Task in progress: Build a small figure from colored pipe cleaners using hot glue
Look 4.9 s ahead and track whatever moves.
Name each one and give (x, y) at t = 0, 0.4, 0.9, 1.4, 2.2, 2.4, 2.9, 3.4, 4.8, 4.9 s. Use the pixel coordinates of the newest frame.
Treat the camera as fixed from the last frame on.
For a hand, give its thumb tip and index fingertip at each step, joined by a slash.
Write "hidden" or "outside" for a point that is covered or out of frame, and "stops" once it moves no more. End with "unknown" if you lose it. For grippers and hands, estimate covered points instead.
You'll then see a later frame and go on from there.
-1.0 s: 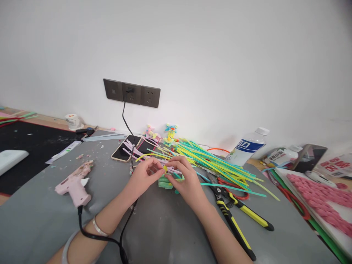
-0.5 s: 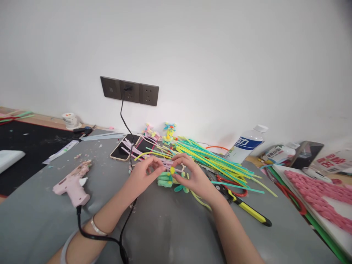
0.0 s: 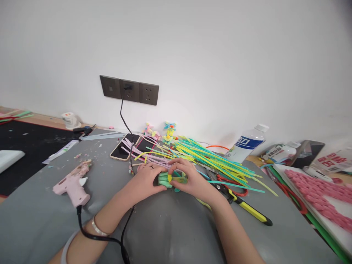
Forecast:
green and yellow pipe cleaner figure: (172, 180) (173, 176) (167, 162) (165, 160) (170, 163) (169, 163) (166, 161) (166, 162) (150, 151) (149, 150)
pink hot glue gun: (73, 183) (73, 183) (73, 183) (73, 183) (73, 183) (73, 183) (73, 183) (73, 183) (122, 145) (171, 152)
small yellow pipe cleaner piece: (170, 177) (169, 176) (164, 163) (162, 162) (171, 169) (172, 176) (168, 176) (168, 176) (168, 176) hidden
left hand: (164, 187)/(168, 174) (164, 183)/(167, 172) (162, 170)/(159, 161) (162, 168)/(156, 161) (166, 172)/(162, 170) (164, 169)/(161, 171) (168, 173)/(152, 169) (167, 171)/(160, 168) unknown
right hand: (172, 181)/(170, 177) (174, 178)/(172, 163) (192, 153)/(192, 159) (165, 168)/(165, 169) (173, 169)/(171, 160) (174, 168)/(173, 159) (169, 169)/(170, 161) (170, 167)/(169, 163) (105, 177)/(104, 160) (162, 177)/(155, 174)

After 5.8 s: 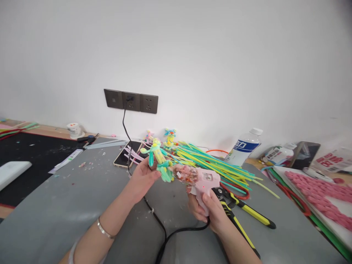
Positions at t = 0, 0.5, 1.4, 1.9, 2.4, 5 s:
pink hot glue gun: (202, 181) (203, 182) (202, 182) (206, 181) (206, 182) (64, 189)
right hand: (203, 193)/(188, 195) (204, 195)/(190, 198) (203, 196)/(189, 198) (205, 194)/(193, 197) (202, 193)/(190, 194) (64, 212)/(70, 182)

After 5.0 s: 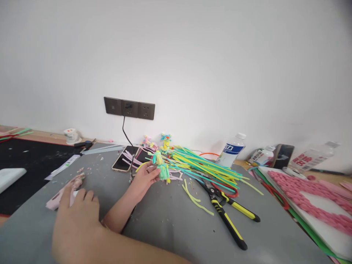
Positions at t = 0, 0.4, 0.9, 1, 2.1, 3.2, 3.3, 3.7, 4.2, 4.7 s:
green and yellow pipe cleaner figure: (161, 164) (155, 159) (160, 161) (160, 162) (163, 165) (166, 171) (167, 173) (169, 179) stops
small yellow pipe cleaner piece: (168, 180) (167, 179) (166, 177) (170, 171) (177, 162) (179, 165) (179, 167) (175, 177) (174, 179) (174, 181)
left hand: (162, 168)/(156, 164) (155, 161)/(146, 163) (158, 162)/(152, 165) (158, 163)/(153, 165) (162, 165)/(157, 167) (163, 166)/(160, 169) (164, 168)/(161, 171) (168, 172)/(164, 176) stops
right hand: (65, 216)/(70, 187) (164, 185)/(164, 185) (168, 179)/(167, 179) (168, 173)/(169, 174) (176, 163)/(178, 164) (179, 165)/(180, 167) (179, 167)/(180, 169) (175, 176)/(176, 179) (174, 179)/(175, 181) (174, 181)/(175, 182)

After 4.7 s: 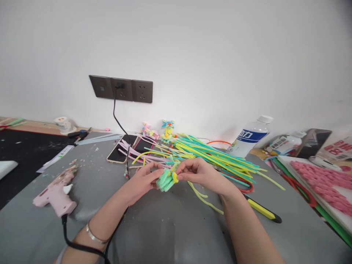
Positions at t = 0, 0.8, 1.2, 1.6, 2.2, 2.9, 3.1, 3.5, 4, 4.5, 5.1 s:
green and yellow pipe cleaner figure: (168, 177) (167, 177) (167, 178) (168, 176) (169, 176) (169, 171) (165, 163) (157, 156) stops
small yellow pipe cleaner piece: (175, 177) (174, 177) (173, 178) (173, 177) (173, 177) (172, 174) (171, 168) (168, 162) (169, 165) stops
left hand: (168, 168)/(162, 171) (168, 168)/(163, 171) (168, 168)/(162, 172) (168, 167)/(162, 170) (168, 169)/(162, 171) (168, 169)/(161, 167) (166, 168)/(161, 158) (163, 169)/(157, 153) (164, 171)/(160, 160) stops
right hand: (175, 177)/(176, 178) (173, 178)/(175, 178) (172, 179)/(174, 178) (173, 178)/(175, 178) (172, 177)/(175, 178) (174, 172)/(177, 168) (185, 154)/(185, 154) (170, 162)/(170, 161) (170, 163)/(170, 161) (169, 163)/(171, 162) (169, 165)/(171, 163)

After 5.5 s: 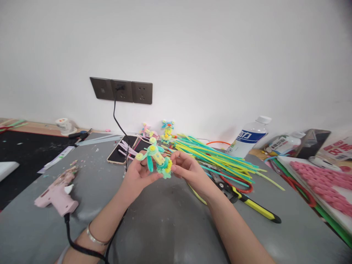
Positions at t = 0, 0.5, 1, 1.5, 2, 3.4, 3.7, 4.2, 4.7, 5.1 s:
short teal pipe cleaner piece: hidden hidden hidden hidden hidden (178, 160) (181, 151) (169, 160) (164, 162) (163, 163)
left hand: (164, 174)/(160, 158) (164, 173)/(160, 157) (164, 173)/(160, 157) (163, 171)/(158, 154) (159, 167)/(158, 152) (159, 162)/(156, 156) (161, 164)/(158, 157) (161, 164)/(159, 158) (159, 161)/(161, 155) (156, 159)/(159, 156)
right hand: (168, 166)/(171, 163) (168, 166)/(171, 164) (168, 166)/(172, 165) (168, 166)/(173, 165) (166, 164)/(172, 163) (183, 162)/(183, 162) (185, 152)/(185, 154) (179, 157)/(181, 162) (173, 161)/(176, 165) (171, 162)/(174, 167)

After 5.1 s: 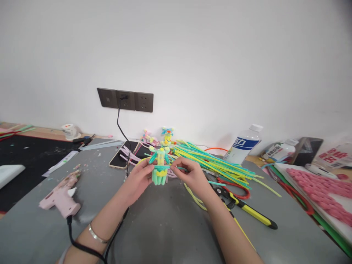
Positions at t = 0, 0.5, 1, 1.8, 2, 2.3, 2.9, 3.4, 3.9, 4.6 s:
green and yellow pipe cleaner figure: (161, 166) (161, 169) (162, 171) (161, 170) (161, 170) (162, 169) (163, 173) (162, 174) (163, 175) (162, 178)
small yellow pipe cleaner piece: (162, 174) (163, 178) (165, 180) (163, 178) (163, 176) (164, 175) (164, 184) (164, 185) (165, 185) (164, 187)
short teal pipe cleaner piece: (162, 167) (162, 171) (163, 174) (162, 172) (161, 171) (164, 165) (164, 171) (169, 175) (177, 176) hidden
left hand: (156, 163)/(159, 161) (158, 166)/(160, 161) (161, 167)/(162, 161) (160, 166)/(160, 163) (160, 166)/(159, 162) (161, 167)/(159, 160) (163, 171)/(160, 164) (164, 174)/(162, 164) (165, 181)/(164, 167) (160, 181)/(165, 167)
right hand: (170, 166)/(173, 171) (169, 168)/(171, 172) (166, 168)/(170, 172) (168, 168)/(169, 172) (167, 168)/(169, 172) (169, 165)/(172, 171) (170, 171)/(173, 175) (172, 178)/(174, 181) (174, 176)/(173, 178) (168, 177)/(169, 178)

